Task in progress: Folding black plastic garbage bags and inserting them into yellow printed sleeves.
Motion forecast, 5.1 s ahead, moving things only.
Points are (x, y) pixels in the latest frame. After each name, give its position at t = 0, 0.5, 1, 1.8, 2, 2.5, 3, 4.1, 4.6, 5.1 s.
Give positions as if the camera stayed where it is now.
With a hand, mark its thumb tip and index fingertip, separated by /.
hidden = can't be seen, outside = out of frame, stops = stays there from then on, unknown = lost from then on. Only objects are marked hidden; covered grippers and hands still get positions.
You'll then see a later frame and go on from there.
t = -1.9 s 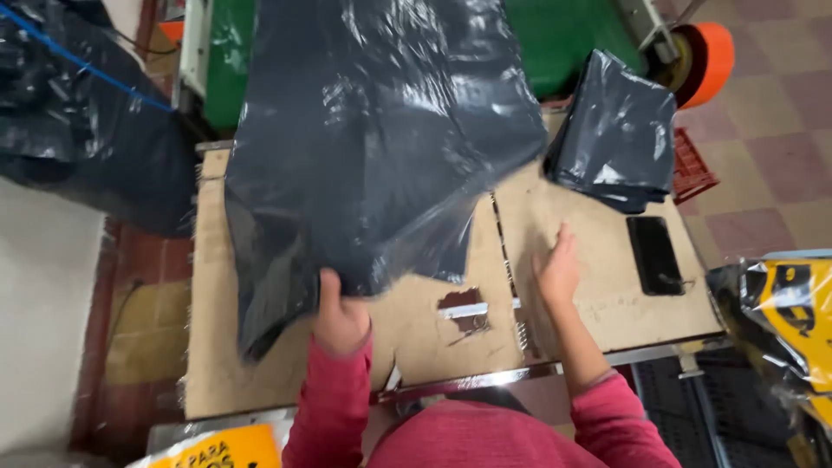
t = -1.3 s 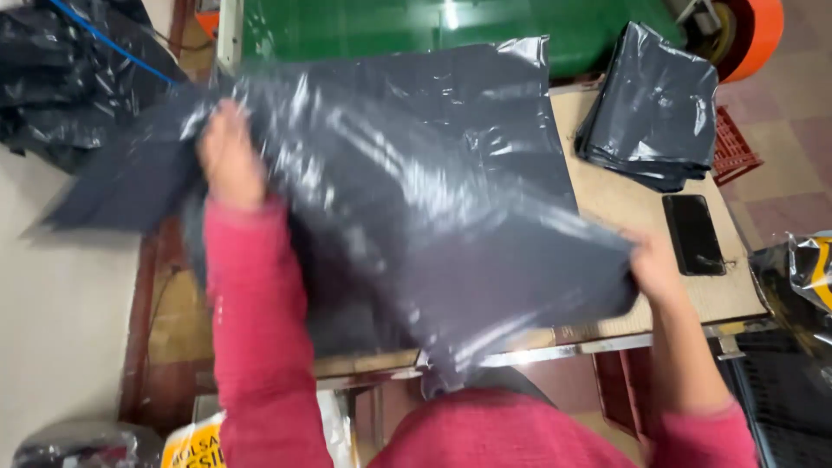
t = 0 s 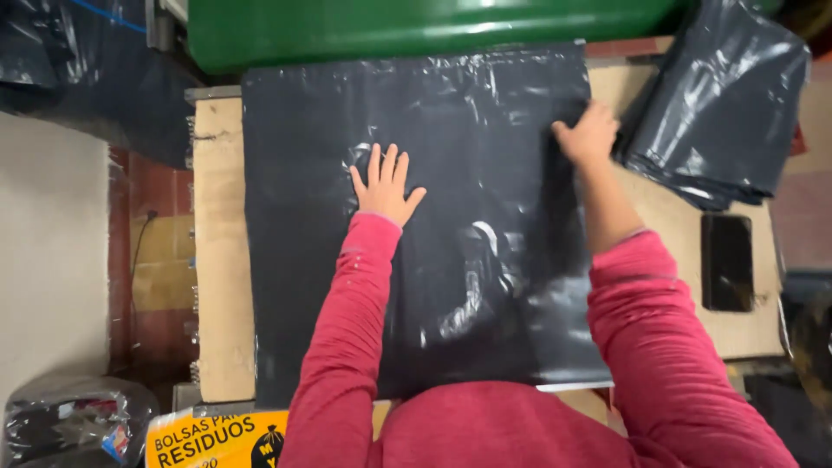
black plastic garbage bag: (422, 227) (433, 211) (440, 246) (443, 226) (456, 231) (471, 245) (510, 275) (539, 311) (523, 310) (509, 310)
yellow printed sleeve: (221, 442) (221, 442) (221, 442) (221, 442) (221, 442) (221, 442) (221, 442) (221, 442) (198, 427) (227, 414)
left hand: (422, 191)/(403, 154) (242, 133)/(288, 138) (252, 193)/(240, 183) (299, 317)/(301, 298) (368, 289)/(357, 267) (356, 307)/(323, 262) (448, 329)/(445, 319) (530, 273)/(524, 256) (294, 401)/(283, 399) (281, 402)/(276, 401)
right hand: (557, 124)/(594, 99) (559, 94)/(560, 77) (613, 162)/(599, 167) (590, 257)/(586, 244) (529, 266)/(533, 247) (555, 247)/(586, 214) (444, 357)/(445, 335) (571, 283)/(595, 243) unknown

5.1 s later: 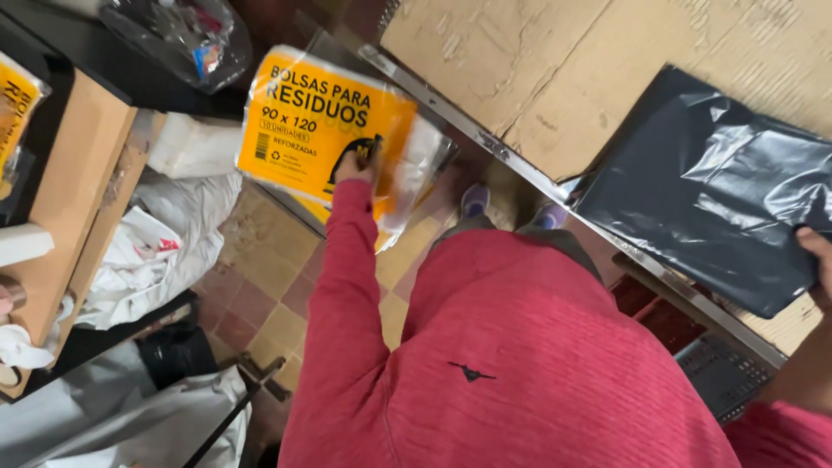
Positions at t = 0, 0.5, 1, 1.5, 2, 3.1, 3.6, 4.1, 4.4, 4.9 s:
black plastic garbage bag: (679, 226) (662, 216) (623, 225) (643, 160) (596, 146) outside hidden hidden hidden hidden
yellow printed sleeve: (328, 130) outside outside outside outside outside outside outside stops
left hand: (367, 156)/(363, 153) outside (619, 76)/(615, 58) (543, 50)/(544, 34) (549, 32)/(567, 4) (670, 285)/(681, 288) (728, 393)/(761, 416) (647, 195)/(657, 191) (709, 82)/(715, 81) outside

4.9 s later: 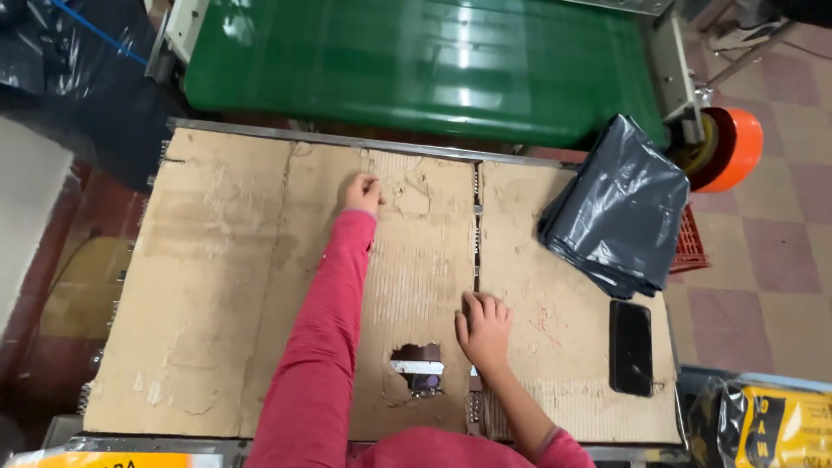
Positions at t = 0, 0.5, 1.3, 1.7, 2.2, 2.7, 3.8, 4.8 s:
black plastic garbage bag: hidden hidden (373, 194) (336, 406) (400, 266) (399, 285) (386, 318) (383, 297)
left hand: (377, 183)/(377, 180) (373, 147)/(375, 152) (310, 306)/(307, 282) (202, 378)/(209, 339) (241, 261)/(209, 234) (204, 406)/(194, 409) (201, 218)/(252, 220) (217, 227)/(213, 219)
right hand: (458, 315)/(466, 295) (460, 313)/(474, 311) (499, 309)/(520, 295) (558, 447)/(563, 442) (549, 292)/(545, 291) (557, 395)/(565, 405) (526, 231)/(531, 224) unknown

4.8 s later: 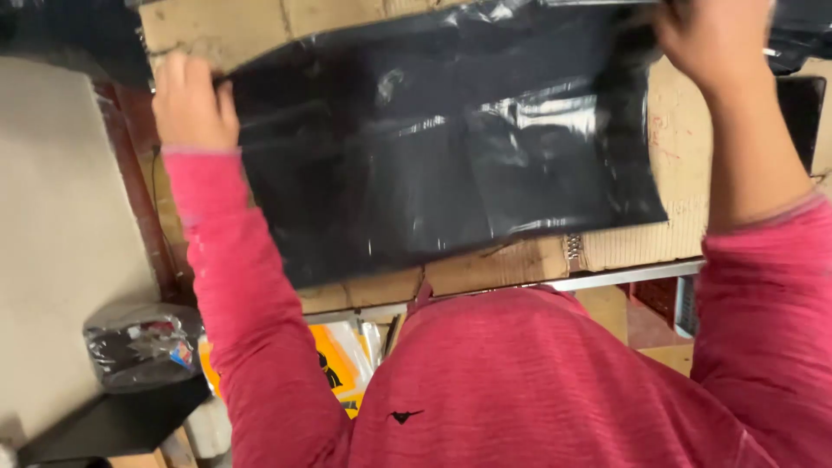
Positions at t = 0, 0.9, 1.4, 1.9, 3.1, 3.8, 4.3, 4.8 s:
black plastic garbage bag: (449, 143) (501, 173) (539, 193) (619, 176) hidden hidden (538, 179) (508, 226)
yellow printed sleeve: (318, 364) (318, 364) (318, 364) (318, 364) (217, 367) (256, 329) (197, 280) (256, 149)
left hand: (231, 100)/(219, 92) (393, 196)/(356, 158) (414, 287)/(412, 277) (489, 177)/(480, 174) (320, 334)/(313, 331) (312, 318)/(311, 320) (268, 217)/(264, 212) (370, 166)/(367, 147)

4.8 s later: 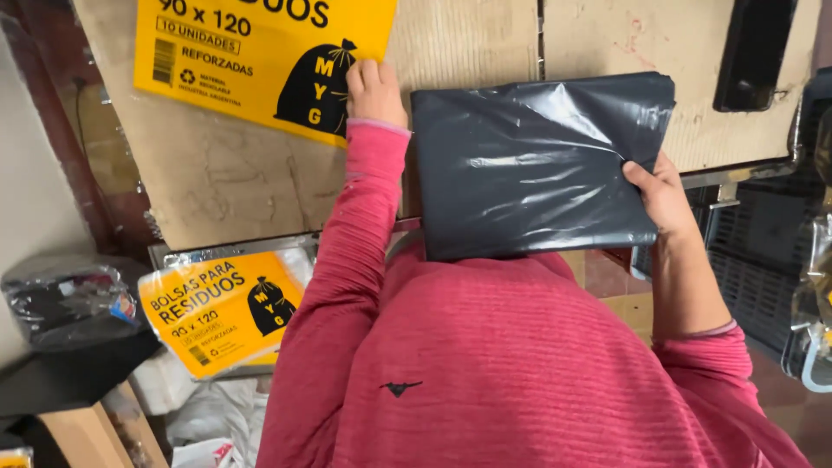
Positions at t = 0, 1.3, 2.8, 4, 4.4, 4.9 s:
black plastic garbage bag: (539, 166) (405, 170) outside hidden hidden hidden
yellow printed sleeve: (260, 52) (259, 13) hidden outside outside outside
left hand: (388, 92)/(386, 68) (319, 172)/(315, 174) outside outside outside outside
right hand: (625, 166)/(622, 143) (451, 82)/(456, 80) outside outside outside outside

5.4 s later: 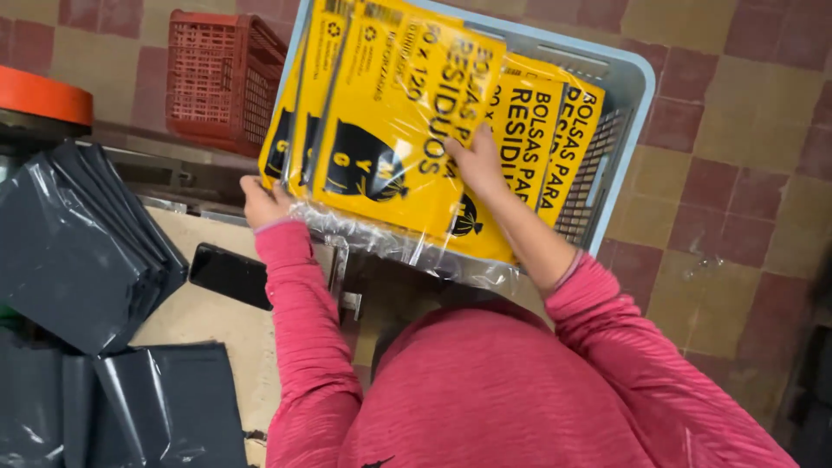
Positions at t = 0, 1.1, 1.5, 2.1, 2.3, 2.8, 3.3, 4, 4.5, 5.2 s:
yellow printed sleeve: (403, 124) (397, 116) (403, 99) (289, 222) (289, 222) (289, 222) (289, 222) (289, 222) hidden hidden
black plastic garbage bag: (123, 409) (123, 409) (123, 409) (123, 409) outside outside outside outside outside outside
yellow sleeve filled with bags: (514, 162) (578, 144) (555, 143) (400, 134) (400, 134) (400, 134) (400, 134) hidden hidden hidden
left hand: (284, 183)/(266, 185) (313, 169)/(305, 172) (412, 179)/(377, 117) outside outside outside outside outside outside outside
right hand: (453, 140)/(460, 125) (604, 168)/(621, 146) (506, 164)/(513, 98) (204, 441)/(180, 431) (184, 435)/(174, 409) (221, 448)/(223, 420) outside outside/(290, 461) (218, 408)/(228, 381) (251, 417)/(249, 403)

